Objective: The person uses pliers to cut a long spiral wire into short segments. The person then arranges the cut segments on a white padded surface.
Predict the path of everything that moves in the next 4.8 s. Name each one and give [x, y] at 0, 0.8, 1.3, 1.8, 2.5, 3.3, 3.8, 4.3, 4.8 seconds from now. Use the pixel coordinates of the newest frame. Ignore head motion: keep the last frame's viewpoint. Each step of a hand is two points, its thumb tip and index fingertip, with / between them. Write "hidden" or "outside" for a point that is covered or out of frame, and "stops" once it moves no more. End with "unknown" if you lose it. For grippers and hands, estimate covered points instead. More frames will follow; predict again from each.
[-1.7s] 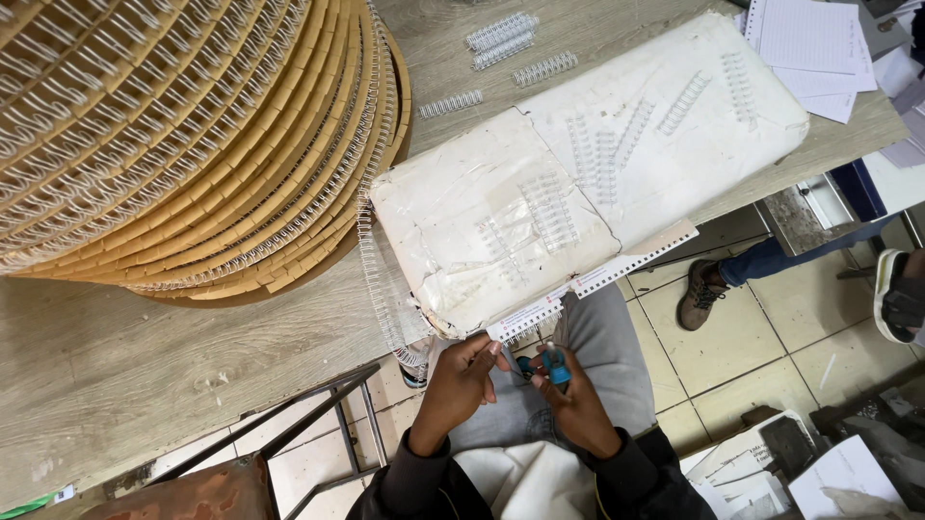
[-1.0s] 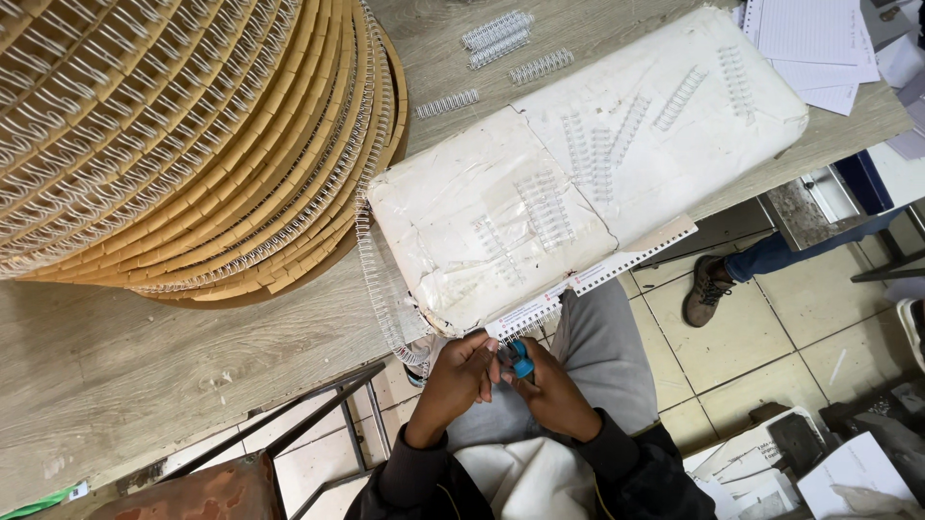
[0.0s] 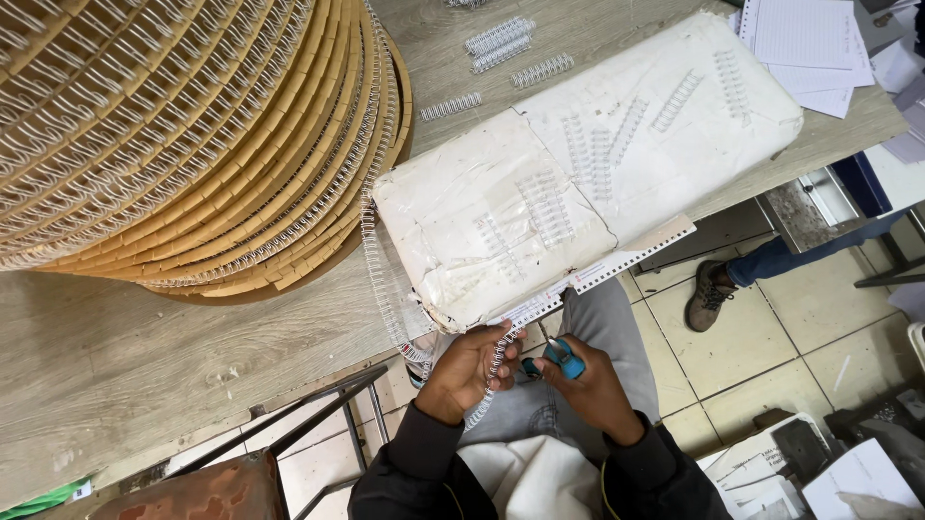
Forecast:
blue-handled pliers: [567, 361] [532, 340] [573, 348] [560, 402] [592, 318] [523, 363] [520, 360] [544, 363] [553, 331]
long white spiral wire: [397, 331] [390, 327] [415, 359] [394, 326] stops
short white spiral segment: [536, 316] [476, 332] [427, 259] [432, 227] stops
left hand: [508, 323]/[520, 336] [456, 334]/[473, 357] [423, 226]/[443, 232] [492, 346]/[493, 366] [494, 342]/[493, 363] [496, 337]/[486, 369] [498, 336]/[489, 369] [509, 322]/[517, 344] [508, 335]/[502, 342]
right hand: [535, 362]/[556, 372] [489, 344]/[493, 309] [545, 348]/[536, 341] [518, 400]/[511, 375] [554, 316]/[561, 308] [507, 372]/[506, 345] [505, 372]/[504, 347] [519, 367]/[528, 362] [518, 332]/[524, 348]

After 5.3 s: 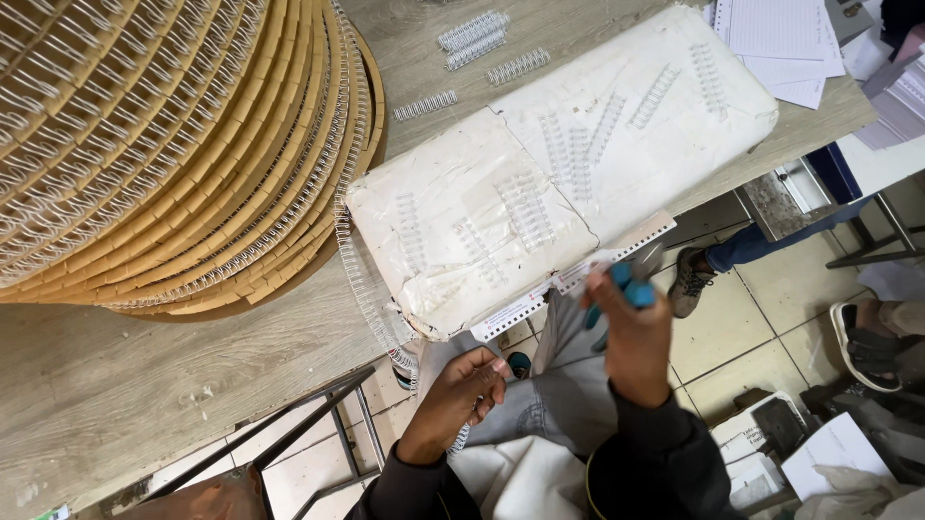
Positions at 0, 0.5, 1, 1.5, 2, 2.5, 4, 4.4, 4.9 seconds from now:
blue-handled pliers: [630, 286] [654, 279] [543, 393] [576, 318] [573, 319] [576, 328] [539, 335] [539, 340] [662, 262]
short white spiral segment: [596, 270] [643, 151] stops
short white spiral segment: hidden hidden hidden hidden hidden hidden [520, 320] [516, 331] [645, 233]
left hand: [503, 364]/[506, 379] [516, 377]/[515, 372] [530, 413]/[531, 352] [478, 357]/[489, 374] [483, 344]/[493, 363] [488, 341]/[496, 375] [492, 330]/[487, 342] [498, 355]/[485, 357] [502, 360]/[505, 368]
right hand: [588, 287]/[583, 287] [628, 267]/[626, 267] [512, 406]/[509, 399] [542, 318]/[542, 312] [543, 315]/[545, 315] [548, 325]/[548, 325] [506, 335]/[513, 340] [506, 339]/[512, 360] [636, 247]/[626, 255]

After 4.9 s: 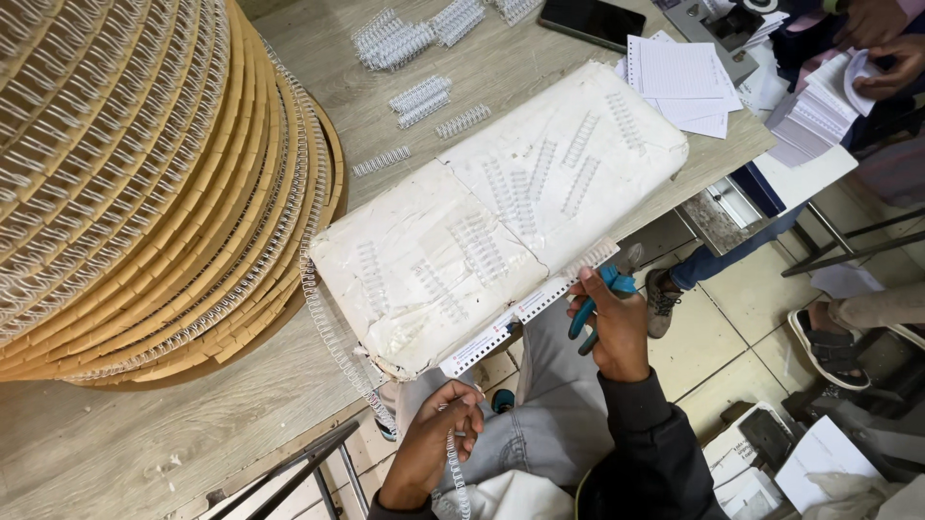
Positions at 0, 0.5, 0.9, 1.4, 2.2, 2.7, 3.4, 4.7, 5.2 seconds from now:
blue-handled pliers: [611, 285] [537, 406] [533, 381] [539, 342] [481, 400] [483, 393] [522, 375] [545, 354] [552, 350]
long white spiral wire: [363, 386] [362, 382] [360, 377] [359, 379] [362, 381] [355, 392] [337, 404] [333, 410] [317, 421]
short white spiral segment: hidden hidden hidden hidden hidden [487, 360] [499, 365] [697, 126] [697, 126]
left hand: [474, 394]/[478, 401] [506, 401]/[512, 391] [497, 423]/[496, 399] [451, 376]/[464, 401] [451, 372]/[453, 408] [458, 364]/[458, 392] [475, 389]/[473, 390] [468, 409]/[472, 402] [464, 404]/[477, 399]
right hand: [586, 273]/[579, 282] [507, 405]/[502, 387] [493, 394]/[494, 394] [506, 349]/[510, 346] [467, 416]/[466, 378] [468, 402]/[486, 402] [493, 368]/[503, 390] [512, 362]/[511, 369] [513, 357]/[515, 367]

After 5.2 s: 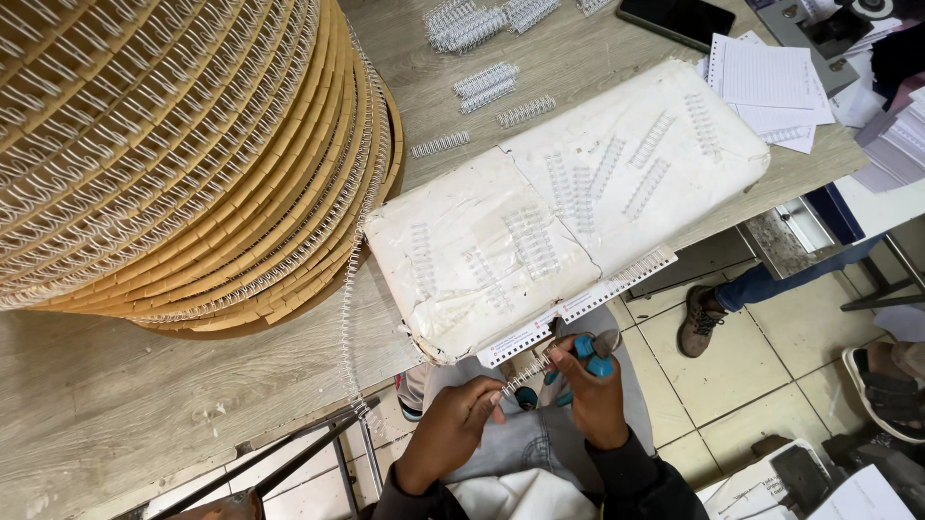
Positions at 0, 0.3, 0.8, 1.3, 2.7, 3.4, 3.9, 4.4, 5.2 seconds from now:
blue-handled pliers: [594, 352] [582, 343] [588, 349] [572, 365] [514, 397] [513, 391] [542, 395] [549, 364] [549, 392]
long white spiral wire: [354, 390] [354, 392] [357, 387] [360, 389] [368, 396] [367, 388] [381, 379] [384, 377] [368, 383]
short white spiral segment: hidden hidden hidden hidden hidden hidden [525, 352] [522, 355] [477, 199]
left hand: [498, 394]/[511, 392] [483, 375]/[483, 380] [491, 365]/[485, 396] [488, 366]/[480, 394] [493, 368]/[484, 408] [493, 366]/[481, 404] [497, 363]/[497, 376] [493, 355]/[499, 380] [507, 413]/[502, 407]
right hand: [553, 355]/[553, 365] [552, 336]/[551, 344] [552, 346]/[558, 340] [552, 363]/[549, 359] [504, 419]/[493, 383] [495, 408]/[491, 376] [506, 402]/[521, 404] [519, 364]/[519, 381] [510, 392]/[510, 372]

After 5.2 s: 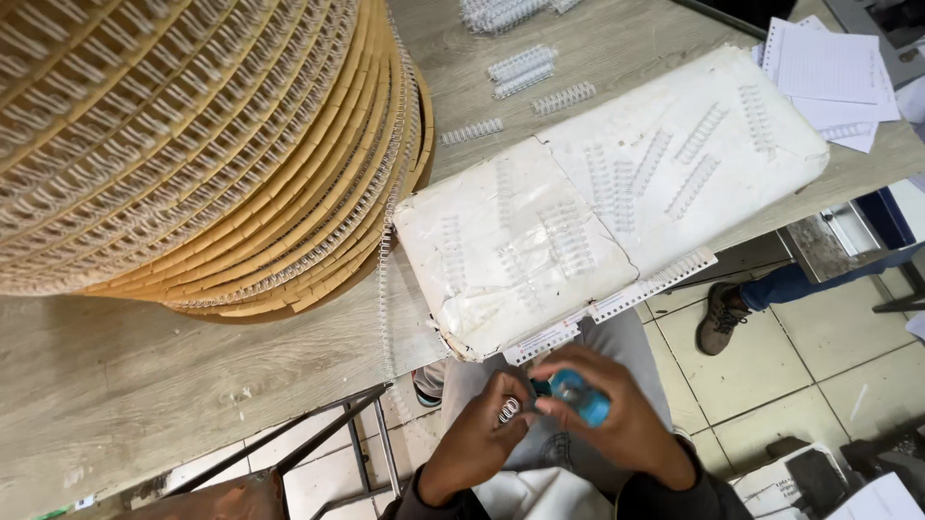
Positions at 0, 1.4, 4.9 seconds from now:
blue-handled pliers: [578, 397] [609, 348] [893, 127]
long white spiral wire: [390, 373] [418, 360] [417, 356]
left hand: [530, 411]/[525, 405] [513, 369]/[498, 397] [577, 460]/[588, 441]
right hand: [538, 394]/[538, 373] [571, 348]/[577, 344] [842, 181]/[815, 153]

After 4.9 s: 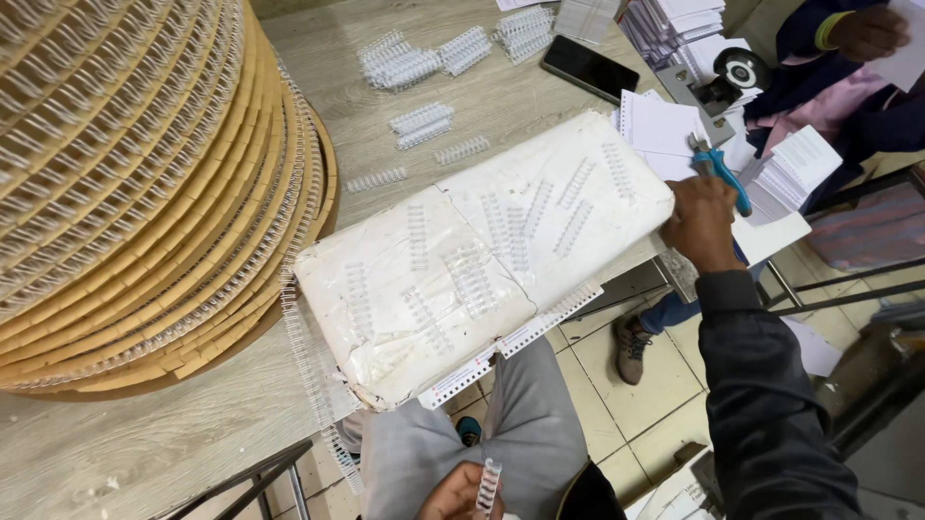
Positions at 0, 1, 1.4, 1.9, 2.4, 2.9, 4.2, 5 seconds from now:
short white spiral segment: [572, 302] [572, 302] [572, 302] [572, 302] [572, 302] [572, 302] [568, 310] [579, 335]
short white spiral segment: hidden [458, 430] [482, 425] [489, 416] [482, 422] [451, 429] [374, 435] hidden
short white spiral segment: [488, 488] [447, 438] [449, 440] [452, 439] [450, 432] [442, 426] [374, 440] hidden
left hand: [494, 506]/[503, 484] [453, 434]/[461, 404] [452, 437]/[461, 410] [455, 435]/[460, 409] [452, 431]/[455, 403] [442, 432]/[459, 406] [399, 424]/[410, 425] [316, 260]/[322, 247]
right hand: [683, 223]/[661, 201] [468, 444]/[466, 415] [481, 435]/[484, 412] [492, 427]/[499, 388] [488, 436]/[493, 411] [461, 446]/[460, 422] [564, 327]/[550, 309] [565, 330]/[560, 321]

